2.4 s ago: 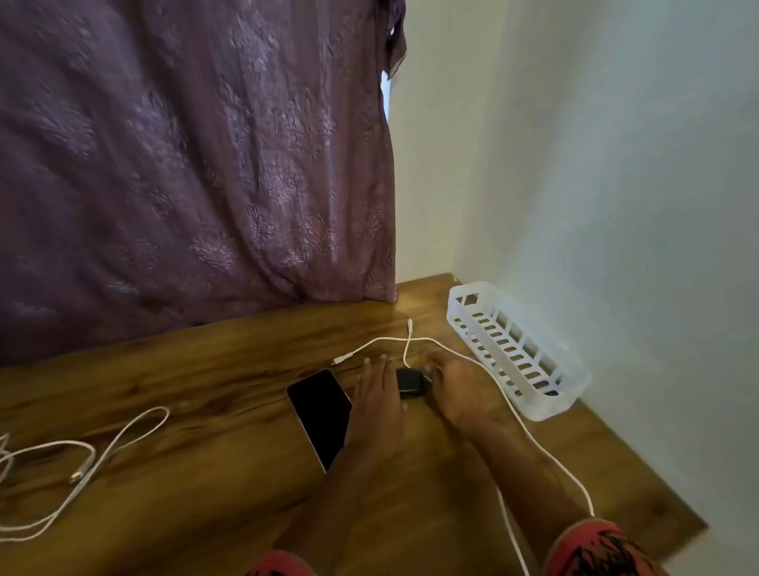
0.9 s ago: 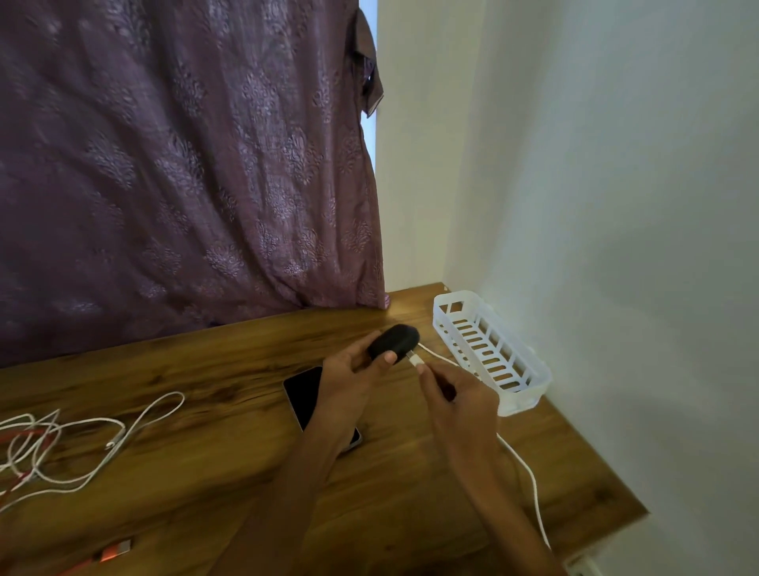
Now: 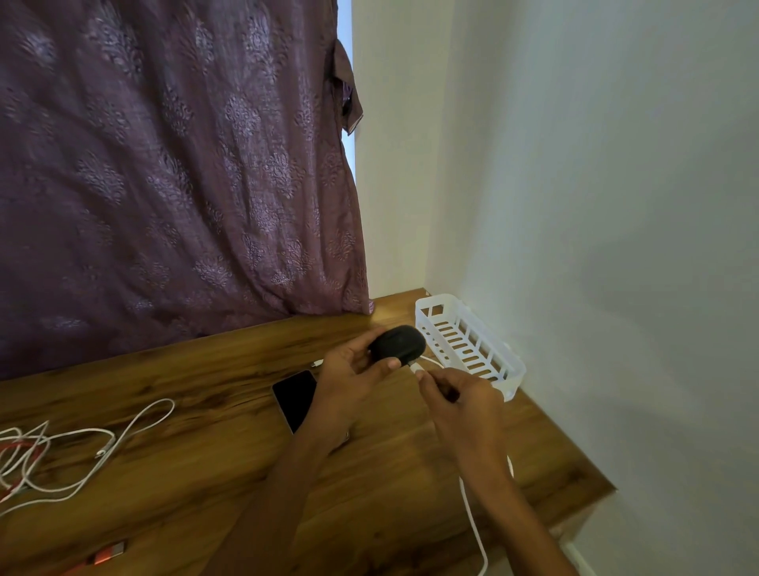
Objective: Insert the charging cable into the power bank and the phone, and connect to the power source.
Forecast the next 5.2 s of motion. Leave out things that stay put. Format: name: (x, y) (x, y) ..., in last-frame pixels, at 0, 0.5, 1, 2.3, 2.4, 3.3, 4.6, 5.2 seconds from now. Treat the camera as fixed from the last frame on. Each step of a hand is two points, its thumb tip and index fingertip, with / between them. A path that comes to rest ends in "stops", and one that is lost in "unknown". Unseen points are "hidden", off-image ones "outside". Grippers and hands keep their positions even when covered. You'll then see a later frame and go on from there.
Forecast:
black oval power bank case: (398, 344) (403, 345) (401, 346) (391, 355) (385, 371) (367, 392) (368, 398) (368, 398)
white charging cable: (466, 501) (466, 507) (461, 512) (450, 475) (437, 472) (395, 438) (404, 471) (404, 471)
white charging cable: (510, 464) (510, 464) (510, 464) (510, 464) (510, 464) (510, 464) (443, 398) (455, 412)
left hand: (397, 362)/(387, 322) (400, 362)/(391, 325) (398, 366)/(390, 327) (391, 375)/(383, 339) (388, 387)/(380, 352) (358, 391)/(343, 365) (284, 423)/(293, 410) (280, 408)/(303, 406)
right hand: (420, 367)/(415, 374) (426, 368)/(420, 369) (422, 370)/(418, 376) (405, 374)/(402, 378) (398, 387)/(400, 386) (373, 383)/(383, 369) (324, 412)/(319, 420) (332, 405)/(320, 403)

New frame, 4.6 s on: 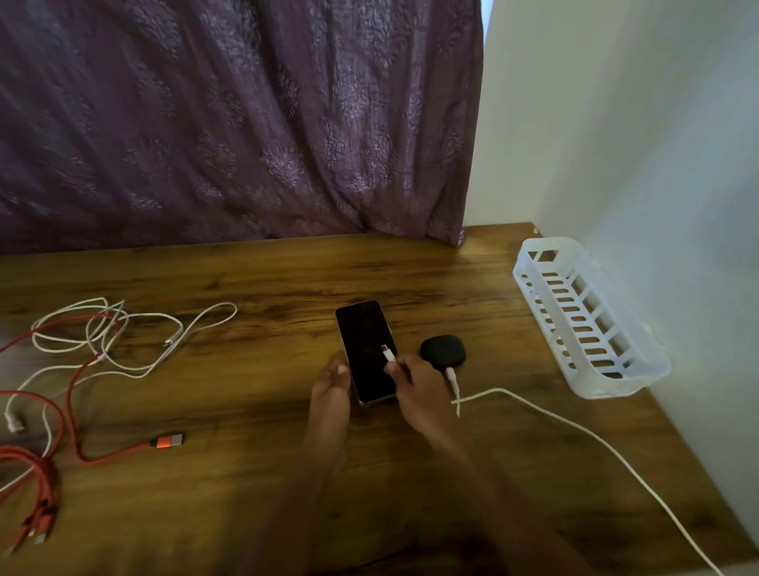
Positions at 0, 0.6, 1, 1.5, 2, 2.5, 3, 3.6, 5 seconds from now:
smartphone: (368, 349) (370, 347) (383, 297) (419, 190) (467, 128) (474, 132) (490, 122) (434, 219) (359, 373)
white charging cable: (581, 429) (580, 433) (609, 468) (617, 447) (474, 177) (482, 177) (487, 191) (505, 546) (505, 546)
left hand: (343, 362)/(355, 348) (341, 342)/(367, 343) (352, 297)/(387, 283) (386, 175)/(434, 156) (418, 102)/(467, 91) (424, 102)/(470, 100) (430, 88)/(512, 105) (391, 208)/(432, 211) (330, 369)/(327, 353)
right hand: (390, 360)/(382, 365) (400, 356)/(386, 350) (436, 325)/(417, 316) (550, 245)/(551, 214) (541, 220)/(536, 210) (554, 208)/(547, 208) (576, 196)/(557, 201) (527, 260)/(529, 283) (387, 402)/(388, 392)

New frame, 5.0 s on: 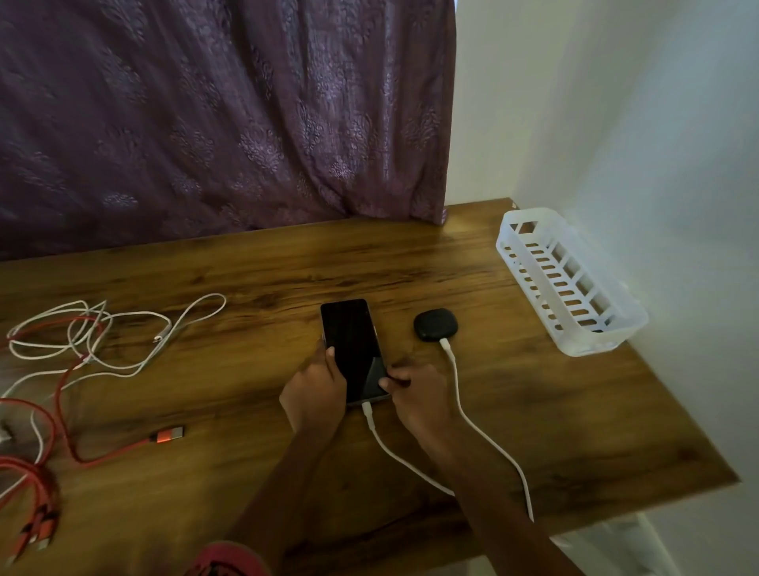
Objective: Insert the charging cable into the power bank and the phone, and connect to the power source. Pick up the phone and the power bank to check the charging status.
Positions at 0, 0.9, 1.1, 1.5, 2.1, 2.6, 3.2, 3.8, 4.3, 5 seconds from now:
smartphone: (355, 350) (356, 348) (356, 348) (356, 348) (356, 348) (356, 348) (356, 348) (356, 348) (354, 352) (359, 230)
white charging cable: (404, 462) (404, 462) (404, 462) (404, 462) (404, 462) (404, 462) (404, 462) (404, 462) (404, 462) (442, 480)
left hand: (326, 348)/(321, 334) (677, 561)/(705, 490) outside/(748, 508) (726, 575)/(745, 500) outside/(731, 504) (740, 574)/(744, 492) (646, 524)/(646, 410) (369, 353)/(344, 315) (319, 353)/(334, 347) (314, 243)/(328, 204)
right hand: (385, 374)/(385, 366) outside outside outside outside outside (654, 535)/(757, 517) (389, 386)/(400, 356) (386, 355)/(382, 350) (404, 253)/(381, 230)

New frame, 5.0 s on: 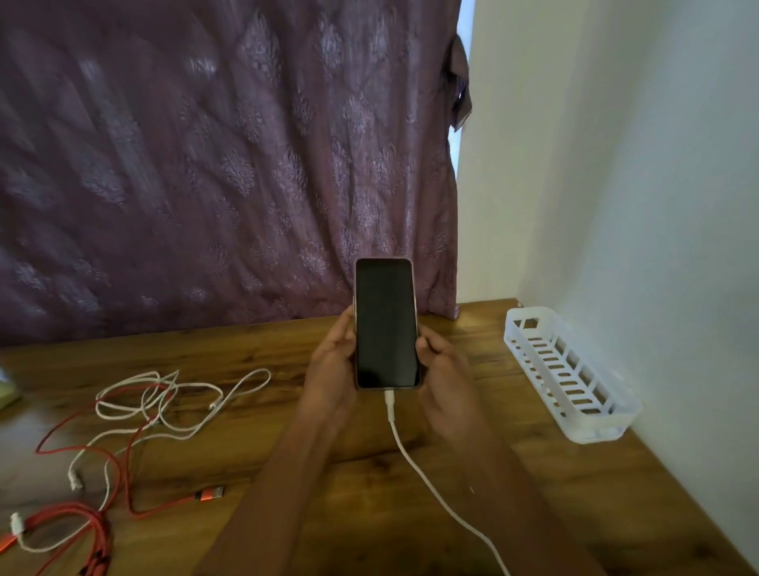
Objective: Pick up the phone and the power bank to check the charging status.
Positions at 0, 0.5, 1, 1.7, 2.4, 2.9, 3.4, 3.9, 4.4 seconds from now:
smartphone: (385, 323) (409, 232) (413, 243) (409, 250) (396, 254) (387, 257) (392, 262) (398, 269) (389, 283)
white charging cable: (439, 499) (435, 427) (438, 445) (439, 457) (429, 458) (422, 462) (427, 470) (435, 479) (432, 485)
left hand: (353, 331)/(364, 304) (362, 248)/(369, 203) (363, 263)/(369, 213) (361, 270)/(365, 220) (353, 271)/(356, 224) (344, 275)/(351, 226) (348, 281)/(352, 232) (355, 287)/(358, 238) (347, 298)/(351, 256)
right hand: (418, 341)/(402, 323) (450, 261)/(434, 231) (456, 274)/(440, 244) (454, 280)/(439, 251) (442, 281)/(430, 252) (436, 284)/(422, 254) (436, 289)/(424, 257) (442, 294)/(430, 263) (431, 305)/(417, 278)

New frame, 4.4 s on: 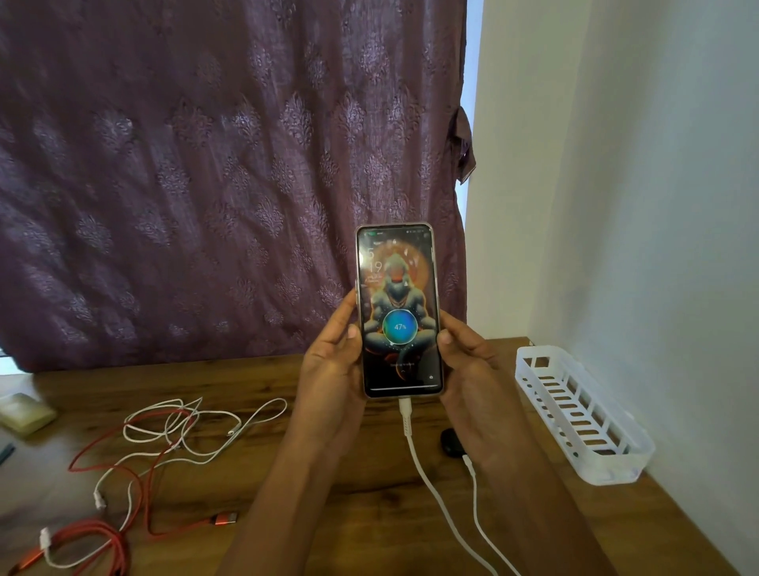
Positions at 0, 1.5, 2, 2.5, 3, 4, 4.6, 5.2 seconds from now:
black oval power bank case: (452, 443) (452, 443) (452, 443) (462, 441) (473, 317) (516, 266) (522, 270) (521, 270)
smartphone: (398, 310) (390, 472) stops
white charging cable: (477, 520) (477, 520) (477, 520) (483, 529) (465, 387) (513, 357) (526, 363) (524, 364)
white charging cable: (435, 494) (410, 495) stops
left hand: (363, 325)/(367, 288) (364, 473)/(361, 454) (408, 444)/(401, 419) (461, 453)/(458, 417) (470, 345)/(467, 291) (506, 305)/(506, 235) stops
right hand: (438, 333)/(425, 309) (416, 470)/(416, 462) (464, 435)/(462, 414) (477, 458)/(467, 420) (486, 340)/(488, 295) (529, 301)/(554, 234) (533, 305)/(559, 239) (531, 305)/(554, 240)

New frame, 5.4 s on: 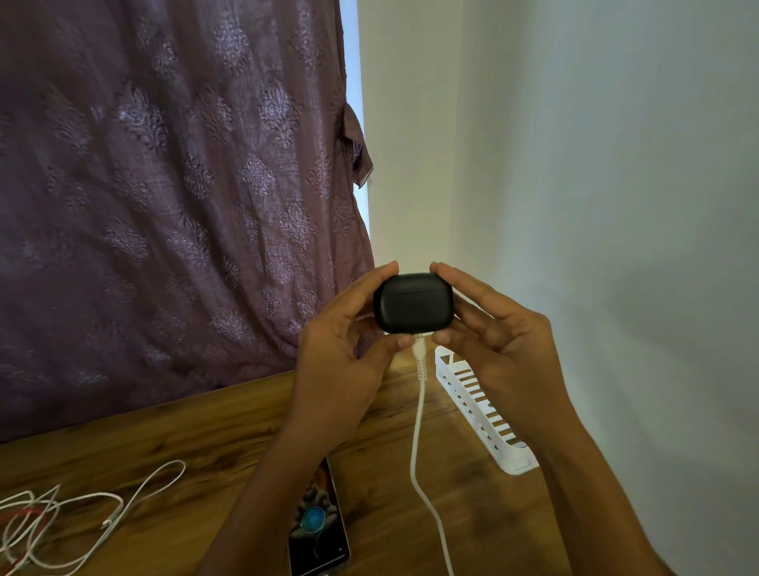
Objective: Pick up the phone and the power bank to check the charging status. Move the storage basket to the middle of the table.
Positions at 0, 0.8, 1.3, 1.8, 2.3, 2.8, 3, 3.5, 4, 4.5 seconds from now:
black oval power bank case: (414, 303) (419, 303) (413, 304) (397, 347) (382, 434) (377, 459) stops
white charging cable: (413, 468) (422, 456) (416, 454) (415, 476) (401, 538) (402, 562) (404, 559) outside stops
white plastic storage basket: (483, 417) (483, 417) (483, 417) (483, 417) (483, 417) (483, 417) (483, 417) (470, 368) (487, 371) (324, 463)
left hand: (410, 340)/(400, 267) (413, 338)/(403, 269) (409, 339)/(396, 272) (399, 376)/(384, 318) (383, 450)/(367, 413) (377, 466)/(361, 431) (379, 467)/(364, 427) (481, 413)/(471, 402) (497, 421)/(491, 412) (351, 458)/(358, 431)
right hand: (431, 333)/(447, 261) (434, 330)/(449, 263) (430, 333)/(445, 266) (415, 369)/(411, 321) (399, 450)/(387, 416) (397, 469)/(386, 433) (394, 466)/(388, 427) (522, 410)/(536, 400) (545, 416)/(548, 411) (424, 450)/(419, 435)

